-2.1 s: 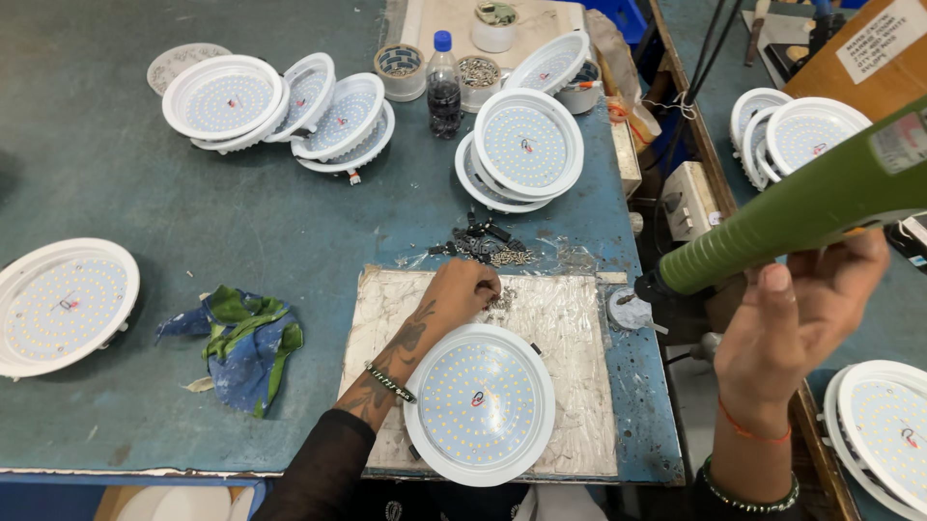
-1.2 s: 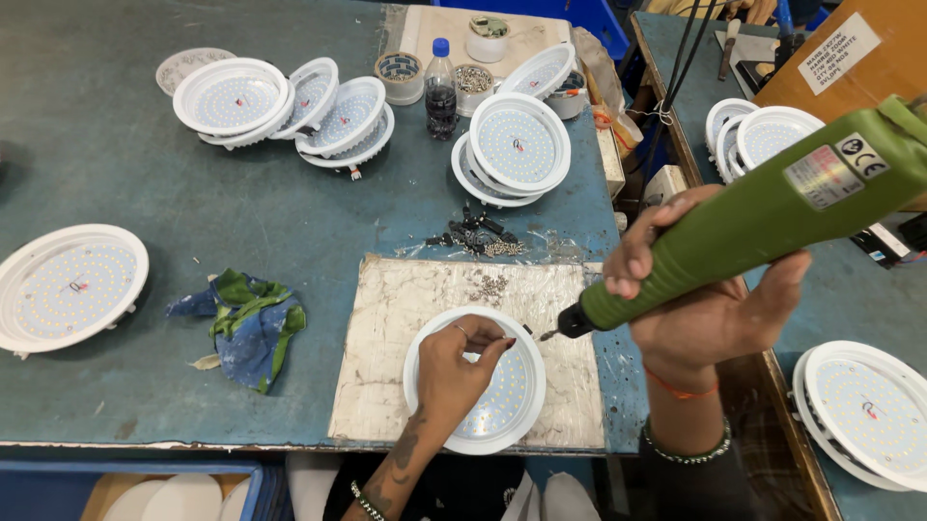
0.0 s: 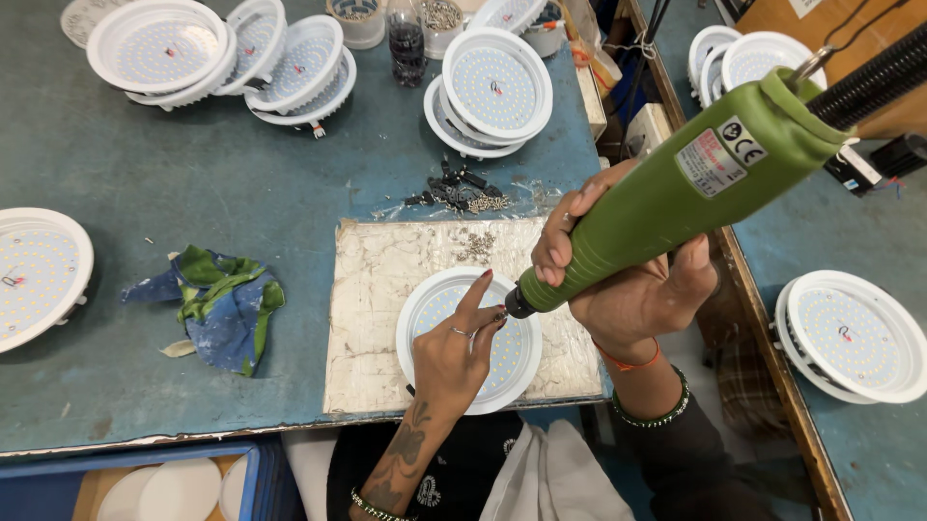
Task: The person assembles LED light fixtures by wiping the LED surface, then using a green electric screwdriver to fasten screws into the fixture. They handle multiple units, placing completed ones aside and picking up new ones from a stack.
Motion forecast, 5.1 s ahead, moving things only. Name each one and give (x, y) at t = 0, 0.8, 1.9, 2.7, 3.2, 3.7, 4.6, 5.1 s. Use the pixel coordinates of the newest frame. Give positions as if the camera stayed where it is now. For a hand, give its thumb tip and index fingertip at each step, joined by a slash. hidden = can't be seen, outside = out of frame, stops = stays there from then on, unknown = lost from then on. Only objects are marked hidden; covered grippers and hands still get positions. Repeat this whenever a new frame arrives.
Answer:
green electric screwdriver: (681, 195) (651, 262) (690, 271) (714, 269) (710, 254) (653, 256) (577, 212) (567, 214)
small metal screw: hidden hidden hidden hidden hidden (460, 341) (437, 299) (434, 286)
left hand: (502, 320)/(488, 269) (493, 372)/(493, 314) (495, 373)/(493, 314) (427, 231)/(426, 229) (437, 294)/(424, 272) (450, 345)/(424, 326) (519, 415)/(476, 339) (507, 409)/(482, 334)
right hand: (714, 236)/(591, 220) (673, 296)/(592, 267) (720, 313)/(623, 267) (755, 310)/(645, 274) (785, 294)/(647, 259) (709, 301)/(581, 259) (603, 240)/(538, 210) (586, 240)/(527, 220)

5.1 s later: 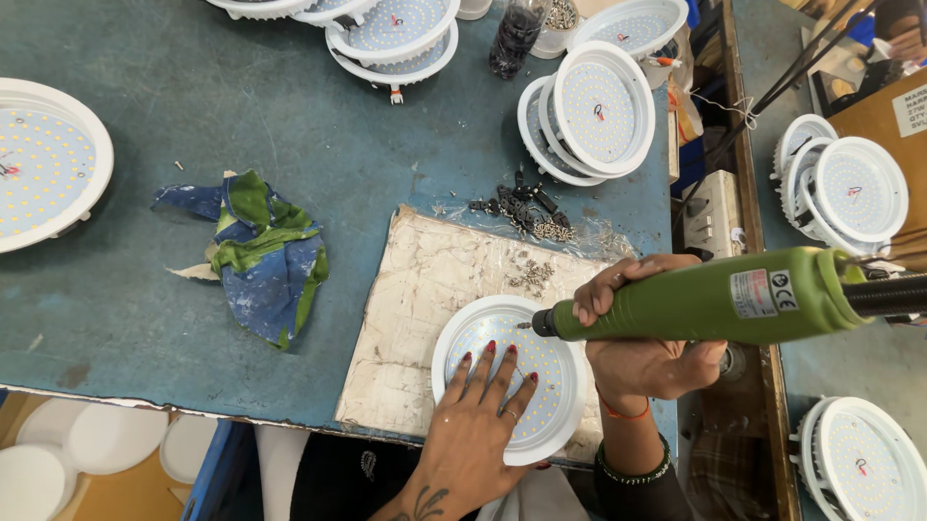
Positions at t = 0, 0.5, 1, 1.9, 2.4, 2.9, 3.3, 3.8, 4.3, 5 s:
green electric screwdriver: (702, 301) (690, 300) (644, 286) (826, 341) (833, 351) (788, 373) (742, 378) (750, 411) (729, 404) (674, 378)
small metal screw: hidden hidden hidden hidden hidden (489, 369) (491, 376) (517, 410) (495, 379) (462, 359)
left hand: (540, 464)/(530, 376) (517, 465)/(528, 376) (514, 462)/(530, 375) (519, 260)/(524, 262) (508, 241)/(510, 238) (478, 366)/(463, 332) (475, 379)/(471, 347) (479, 399)/(474, 345) (481, 379)/(462, 340) (479, 385)/(467, 331)
right hand: (730, 342)/(641, 286) (716, 338)/(625, 285) (660, 318)/(583, 275) (872, 400)/(748, 323) (894, 419)/(759, 327) (873, 446)/(698, 349) (833, 453)/(664, 353) (839, 481)/(696, 386) (812, 485)/(675, 378) (732, 449)/(621, 341)

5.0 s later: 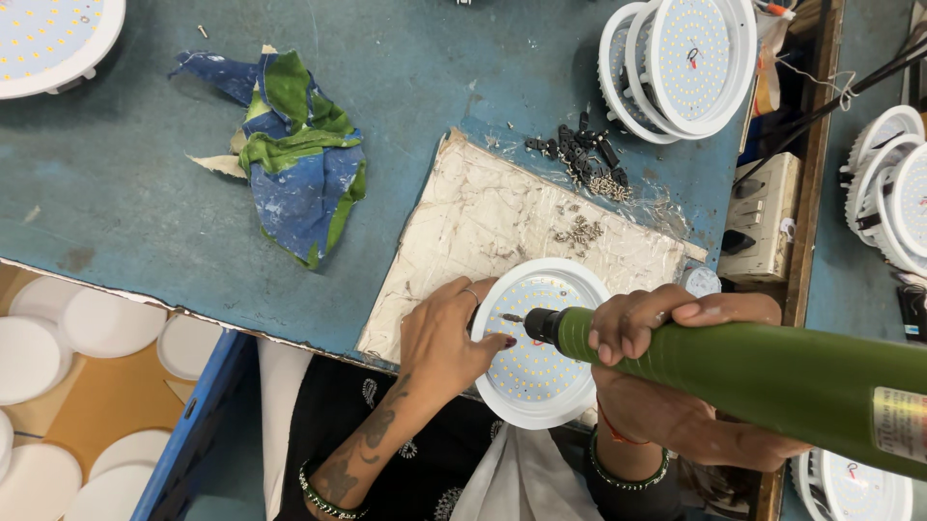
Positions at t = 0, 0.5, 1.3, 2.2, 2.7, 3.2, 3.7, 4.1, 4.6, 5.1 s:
green electric screwdriver: (753, 376) (752, 373) (876, 388) (910, 414) (919, 432) (890, 446) (877, 427) (789, 424) (761, 445) (760, 461)
round white LED light fixture: (545, 343) (540, 340) (535, 302) (550, 310) (550, 310) (550, 310) (550, 310) (550, 310) (545, 306) (542, 302)
small metal screw: hidden hidden hidden hidden hidden (557, 368) (554, 365) (560, 378) (537, 366) (520, 355)
left hand: (508, 342)/(502, 284) (505, 335)/(499, 288) (502, 301)/(483, 256) (570, 199)/(574, 205) (575, 298)/(569, 288) (542, 365)/(548, 342) (544, 367)/(556, 334) (503, 304)/(465, 257) (490, 295)/(476, 271) (486, 293)/(476, 266)
right hand: (814, 465)/(692, 325) (783, 442)/(668, 313) outside/(853, 357) outside/(816, 370) outside/(837, 394) outside/(792, 399) outside/(775, 387) (822, 492)/(699, 373) (776, 512)/(682, 378) outside/(686, 391)

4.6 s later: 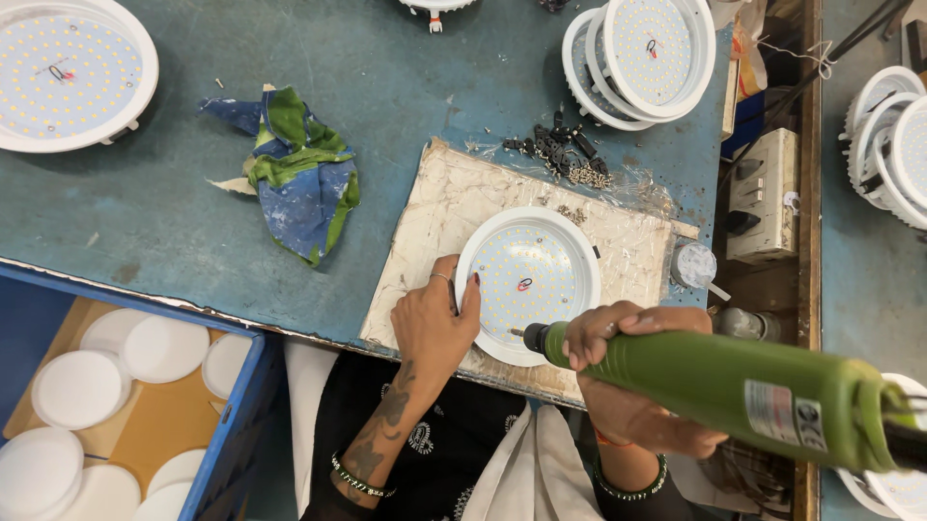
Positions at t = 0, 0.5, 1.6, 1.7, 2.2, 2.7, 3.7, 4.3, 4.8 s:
green electric screwdriver: (717, 381) (718, 396) (715, 379) (718, 385) (740, 338) (756, 354) (847, 381) (806, 330) (783, 310)
round white LED light fixture: (527, 287) (524, 283) (525, 284) (522, 286) (523, 282) (529, 289) (525, 305) (516, 303) (516, 300)
left hand: (476, 280)/(463, 261) (471, 279)/(462, 256) (470, 275)/(459, 268) (468, 275)/(458, 266) (472, 291)/(460, 286) (516, 219)/(526, 180) (477, 282)/(447, 239) (465, 287)/(458, 255) (460, 291)/(464, 258)
right hand: (733, 437)/(646, 330) (752, 460)/(650, 342) (759, 424)/(638, 329) (758, 438)/(646, 343) (778, 393)/(669, 313) (777, 402)/(676, 317) outside/(789, 347) (825, 390)/(712, 300) (805, 365)/(699, 277)

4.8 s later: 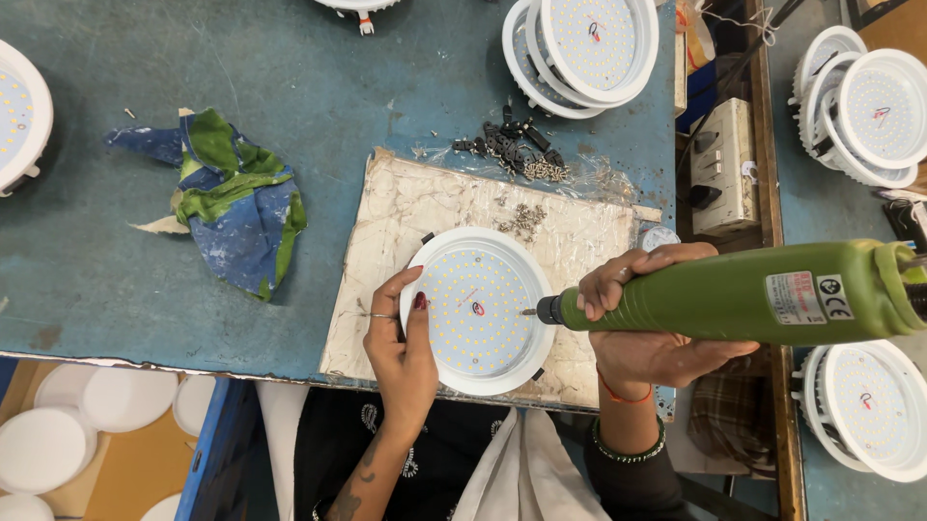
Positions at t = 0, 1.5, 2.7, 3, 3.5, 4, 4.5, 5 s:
green electric screwdriver: (739, 297) (716, 289) (738, 298) (743, 286) (721, 266) (724, 278) (779, 250) (673, 204)
right hand: (764, 353)/(656, 268) (772, 328)/(653, 265) (803, 348)/(655, 283) (791, 347)/(649, 271) (748, 311)/(630, 258) (759, 326)/(632, 270) (830, 311)/(681, 251) (705, 248)/(601, 200)

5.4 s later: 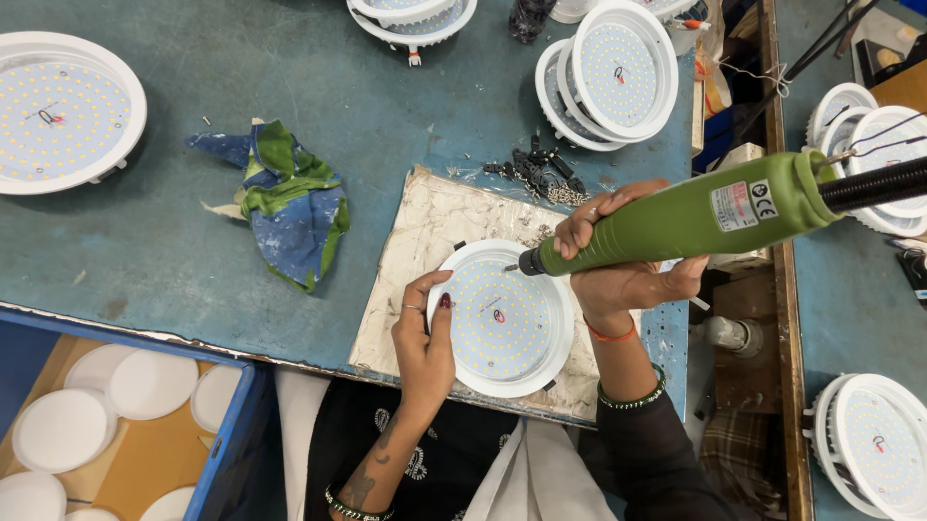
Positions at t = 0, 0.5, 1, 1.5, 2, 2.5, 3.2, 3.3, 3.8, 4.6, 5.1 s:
green electric screwdriver: (684, 219) (668, 214) (652, 232) (667, 257) (621, 255) (602, 275) (713, 361) (726, 371) (691, 361) (669, 350) (830, 364)
left hand: (444, 303)/(448, 276) (445, 304)/(448, 276) (448, 304)/(450, 277) (442, 306)/(445, 273) (439, 305)/(440, 269) (431, 300)/(430, 267) (436, 302)/(435, 269) (436, 303)/(434, 269) (434, 295)/(434, 263) (435, 294)/(424, 263) (463, 296)/(443, 255)
right hand: (714, 261)/(617, 215) (699, 257)/(597, 217) (690, 266)/(593, 223) (713, 309)/(584, 256) (658, 299)/(546, 250) (635, 338)/(528, 264) (758, 419)/(622, 340) (769, 441)/(630, 347) (725, 420)/(605, 332) (719, 408)/(599, 331) (898, 435)/(744, 348)

